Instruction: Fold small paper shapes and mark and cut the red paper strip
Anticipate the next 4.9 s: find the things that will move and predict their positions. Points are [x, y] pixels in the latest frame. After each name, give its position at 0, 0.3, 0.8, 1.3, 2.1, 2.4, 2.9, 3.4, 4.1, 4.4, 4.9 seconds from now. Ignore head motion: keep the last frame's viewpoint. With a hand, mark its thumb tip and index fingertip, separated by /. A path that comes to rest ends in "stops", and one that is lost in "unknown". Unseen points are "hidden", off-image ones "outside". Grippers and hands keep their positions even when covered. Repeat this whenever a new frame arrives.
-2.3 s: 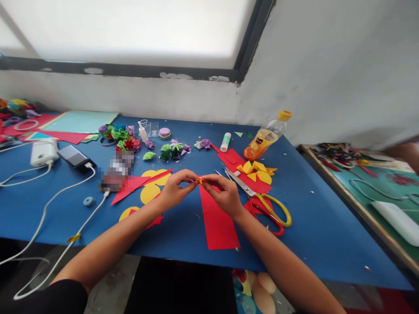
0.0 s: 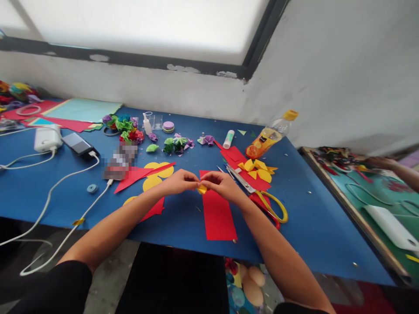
small folded yellow paper: [202, 188] [194, 197] stops
left hand: [201, 184]/[200, 188] [194, 191]/[194, 194] [193, 191]/[194, 192] [193, 195]/[194, 196] [192, 195]/[194, 195] [191, 194]/[192, 195] [191, 195]/[191, 196] [191, 194]/[191, 193] [191, 194]/[193, 195] stops
right hand: [202, 183]/[201, 182] [197, 192]/[198, 193] [199, 190]/[198, 192] [198, 190]/[196, 193] [198, 192]/[197, 193] [197, 190]/[196, 191] [195, 189]/[196, 188] [198, 188]/[194, 188] [198, 191]/[195, 192] [202, 188]/[196, 193] [200, 191]/[198, 190]

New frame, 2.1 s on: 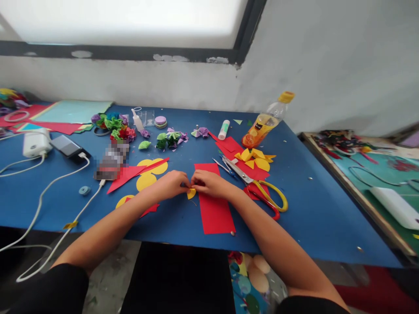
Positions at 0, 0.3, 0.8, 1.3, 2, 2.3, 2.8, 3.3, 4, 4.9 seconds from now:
small folded yellow paper: [191, 193] [190, 191] [190, 192] [191, 190] [191, 191] [191, 191] [191, 192] [188, 183] [190, 178] [193, 172]
left hand: [187, 189]/[190, 189] [186, 188]/[187, 189] [186, 190]/[186, 190] [187, 189]/[186, 187] [186, 188]/[189, 189] [185, 188]/[188, 191] [184, 186]/[190, 188] [189, 177]/[190, 179] [191, 173]/[193, 177] [192, 171]/[193, 171]
right hand: [193, 186]/[192, 186] [192, 184]/[192, 184] [190, 183]/[192, 181] [193, 181]/[189, 182] [193, 185]/[191, 186] [198, 182]/[192, 187] [195, 185]/[194, 184] [193, 177]/[193, 177] [194, 171]/[192, 172] [194, 169]/[192, 168]

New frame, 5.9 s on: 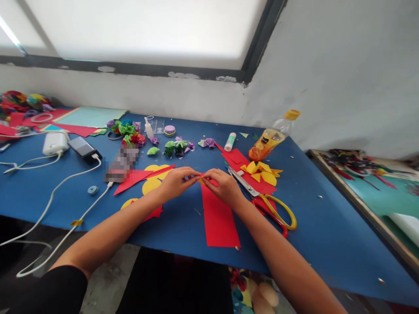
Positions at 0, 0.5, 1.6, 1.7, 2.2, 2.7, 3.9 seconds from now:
small folded yellow paper: [201, 179] [202, 180] [199, 182] [200, 180] [200, 182] [199, 178] [195, 198]
left hand: [199, 178]/[201, 176] [198, 180]/[201, 179] [200, 183]/[196, 182] [200, 181]/[199, 179] [202, 184]/[196, 182] [203, 182]/[201, 172] [193, 192]/[190, 196]
right hand: [204, 178]/[202, 179] [204, 178]/[203, 180] [201, 181]/[199, 184] [201, 179]/[201, 181] [204, 180]/[200, 181] [203, 177]/[202, 175] [198, 193]/[196, 195]

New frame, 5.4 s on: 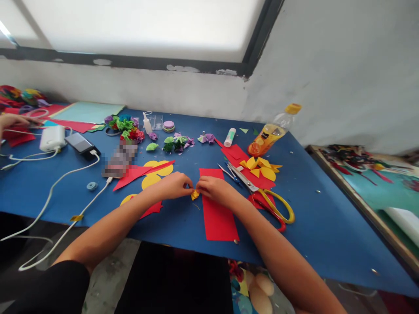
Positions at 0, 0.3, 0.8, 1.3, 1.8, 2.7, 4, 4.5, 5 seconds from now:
small folded yellow paper: [194, 194] [195, 187] [196, 182] [197, 181] [198, 180] [201, 174] [198, 181] [198, 171] [199, 171]
left hand: [192, 190]/[189, 193] [196, 181]/[194, 185] [198, 178]/[196, 182] [199, 178]/[197, 183] [199, 176]/[198, 181] [199, 176]/[203, 175] [197, 184]/[194, 183] [199, 174]/[194, 173] [199, 174]/[196, 174]
right hand: [199, 189]/[198, 190] [199, 181]/[199, 182] [200, 178]/[198, 179] [201, 177]/[198, 179] [201, 176]/[197, 177] [204, 172]/[203, 174] [199, 178]/[198, 182] [203, 175]/[198, 170] [201, 173]/[203, 169]

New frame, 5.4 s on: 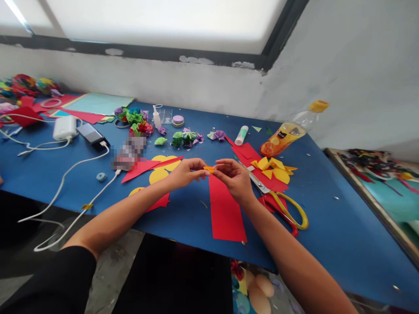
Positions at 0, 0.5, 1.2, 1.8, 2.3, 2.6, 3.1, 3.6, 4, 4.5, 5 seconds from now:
left hand: [210, 172]/[207, 173] [212, 174]/[204, 174] [211, 174]/[206, 174] [211, 171]/[208, 170] [210, 170]/[208, 171] [210, 167]/[210, 158] [212, 170]/[208, 167] [213, 174]/[207, 168] [212, 171]/[210, 167] [211, 169]/[212, 158] [211, 171]/[208, 165]
right hand: [213, 171]/[216, 163] [212, 172]/[212, 162] [212, 171]/[216, 159] [212, 172]/[216, 164] [209, 176]/[210, 171] [213, 173]/[214, 166] [210, 174]/[213, 170] [210, 179]/[213, 173] [214, 170]/[218, 164] [215, 169]/[219, 163] [212, 169]/[213, 163]

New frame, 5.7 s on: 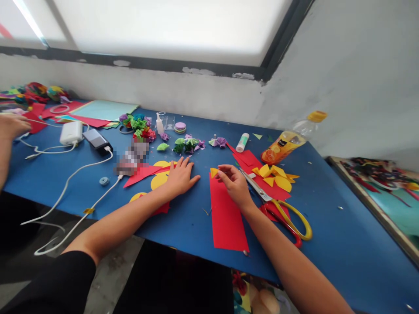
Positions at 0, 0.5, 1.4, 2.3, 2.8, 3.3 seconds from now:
thin red paper strip: [167, 168] [174, 165] [172, 175] [209, 169] [223, 161] [200, 184]
left hand: [199, 175]/[194, 164] [186, 169]/[192, 161] [201, 175]/[209, 171] [208, 180]/[210, 174] [205, 176]/[206, 178] [216, 180]/[216, 178]
right hand: [218, 169]/[218, 168] [217, 170]/[217, 169] [209, 179]/[208, 173] [216, 173]/[215, 170] [232, 163]/[231, 162] [208, 191]/[198, 192]

